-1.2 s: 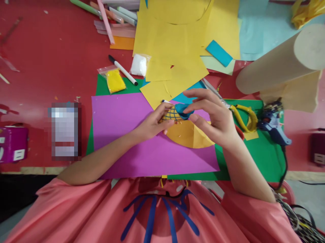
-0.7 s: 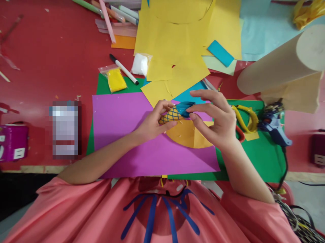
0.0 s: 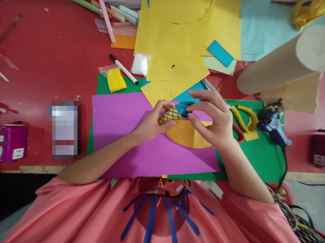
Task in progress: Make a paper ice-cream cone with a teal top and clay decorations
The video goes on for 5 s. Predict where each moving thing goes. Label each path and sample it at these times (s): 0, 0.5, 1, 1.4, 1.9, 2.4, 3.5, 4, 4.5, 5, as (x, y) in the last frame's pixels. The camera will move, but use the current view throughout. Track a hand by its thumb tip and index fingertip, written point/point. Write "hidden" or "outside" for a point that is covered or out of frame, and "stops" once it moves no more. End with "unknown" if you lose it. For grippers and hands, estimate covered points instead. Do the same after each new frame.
yellow paper ice-cream cone with teal top: (175, 113) (174, 113) (174, 112) (174, 112) (172, 111) (173, 114) (175, 117) (175, 118) (175, 117) (175, 122)
left hand: (178, 123)/(172, 109) (179, 121)/(173, 108) (179, 121)/(173, 107) (177, 122)/(174, 107) (172, 115)/(172, 111) (172, 102)/(177, 120) (176, 110)/(175, 124) (178, 110)/(177, 120) (184, 122)/(176, 115) (181, 116)/(177, 122)
right hand: (191, 115)/(186, 113) (189, 113)/(186, 115) (188, 113)/(185, 114) (185, 113)/(183, 115) (181, 116)/(178, 117) (190, 113)/(188, 100) (184, 115)/(177, 117) (190, 112)/(181, 113) (183, 116)/(180, 118) (184, 116)/(178, 120)

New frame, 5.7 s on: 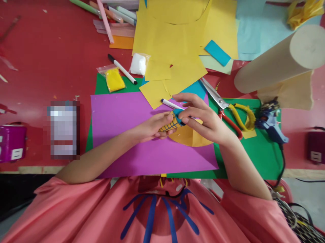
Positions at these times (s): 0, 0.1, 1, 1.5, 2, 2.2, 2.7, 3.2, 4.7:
yellow paper ice-cream cone with teal top: (173, 122) (173, 121) (172, 115) (171, 114) (173, 117) stops
left hand: (179, 113)/(178, 123) (179, 113)/(178, 123) (178, 122)/(169, 112) (178, 121)/(169, 112) (180, 124)/(174, 114) (179, 124)/(172, 114) (179, 123)/(171, 113) (179, 128)/(170, 115) (177, 127)/(168, 112)
right hand: (184, 120)/(177, 123) (184, 120)/(177, 123) (184, 114)/(181, 114) (183, 112)/(180, 115) (183, 120)/(178, 122) (184, 117)/(179, 120) (185, 117)/(179, 121) (184, 118)/(180, 119) (193, 113)/(184, 113)

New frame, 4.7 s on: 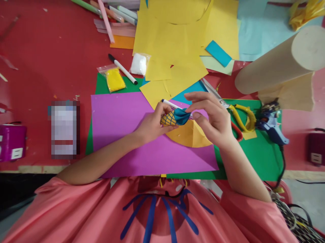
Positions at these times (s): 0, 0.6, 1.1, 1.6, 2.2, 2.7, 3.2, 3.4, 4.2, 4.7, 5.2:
left hand: (178, 127)/(168, 113) (179, 125)/(172, 112) (180, 124)/(172, 112) (168, 122)/(170, 109) (170, 121)/(168, 107) (176, 122)/(170, 110) (180, 123)/(173, 112) (180, 122)/(174, 112) (179, 126)/(178, 117) (179, 127)/(174, 111) (178, 122)/(173, 110)
right hand: (194, 114)/(184, 114) (182, 120)/(173, 120) (180, 122)/(174, 122) (187, 116)/(180, 113) (179, 117)/(175, 117) (180, 117)/(174, 118) (181, 119)/(174, 120) (180, 118)/(174, 120) (202, 104)/(194, 97) (186, 114)/(182, 106) (180, 120)/(172, 117)

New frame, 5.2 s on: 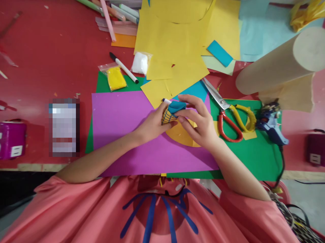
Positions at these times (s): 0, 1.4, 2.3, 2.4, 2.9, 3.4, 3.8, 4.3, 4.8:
left hand: (179, 122)/(174, 110) (176, 121)/(175, 108) (183, 123)/(183, 113) (182, 124)/(183, 116) (177, 121)/(173, 109) (180, 125)/(181, 109) (183, 126)/(184, 117) (174, 121)/(174, 107) (173, 123)/(178, 112)
right hand: (181, 119)/(174, 117) (187, 119)/(182, 117) (185, 117)/(180, 119) (185, 118)/(179, 120) (194, 118)/(186, 113) (188, 117)/(180, 117) (190, 120)/(182, 122) (190, 111)/(188, 104) (186, 117)/(185, 111)

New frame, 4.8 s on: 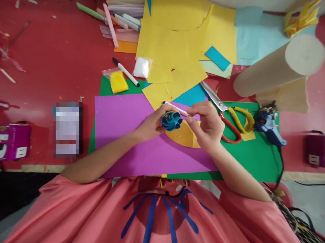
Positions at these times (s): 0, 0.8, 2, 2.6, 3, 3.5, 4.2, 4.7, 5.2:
yellow paper ice-cream cone with teal top: (171, 120) (173, 116) (175, 115) (176, 119) (176, 124) (177, 125) (175, 112) (180, 112) (184, 124)
right hand: (185, 119)/(184, 113) (185, 118)/(178, 106) (193, 106)/(183, 94) (188, 108)/(178, 109) (185, 114)/(177, 119) (184, 118)/(173, 121) (182, 122)/(180, 99) (175, 124)/(175, 106) (172, 130)/(174, 122)

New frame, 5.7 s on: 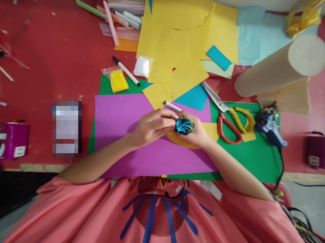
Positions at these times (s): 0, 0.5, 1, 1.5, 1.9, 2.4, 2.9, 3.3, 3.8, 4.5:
yellow paper ice-cream cone with teal top: (184, 126) (179, 123) (178, 122) (178, 121) (176, 121) (174, 122) (175, 118) (169, 119) (166, 117) (174, 110)
left hand: (172, 128)/(177, 127) (170, 127)/(172, 114) (172, 127)/(177, 123) (172, 126)/(178, 120) (174, 127)/(176, 120) (169, 118)/(171, 118) (170, 116)/(170, 110) (177, 127)/(177, 107) (174, 121)/(170, 102) (173, 113)/(172, 105)
right hand: (171, 129)/(175, 126) (172, 128)/(172, 119) (174, 128)/(171, 114) (174, 128)/(170, 113) (174, 127)/(171, 111) (179, 123)/(172, 110) (178, 124)/(172, 108) (164, 132)/(166, 130) (164, 132)/(164, 124) (172, 120)/(166, 129)

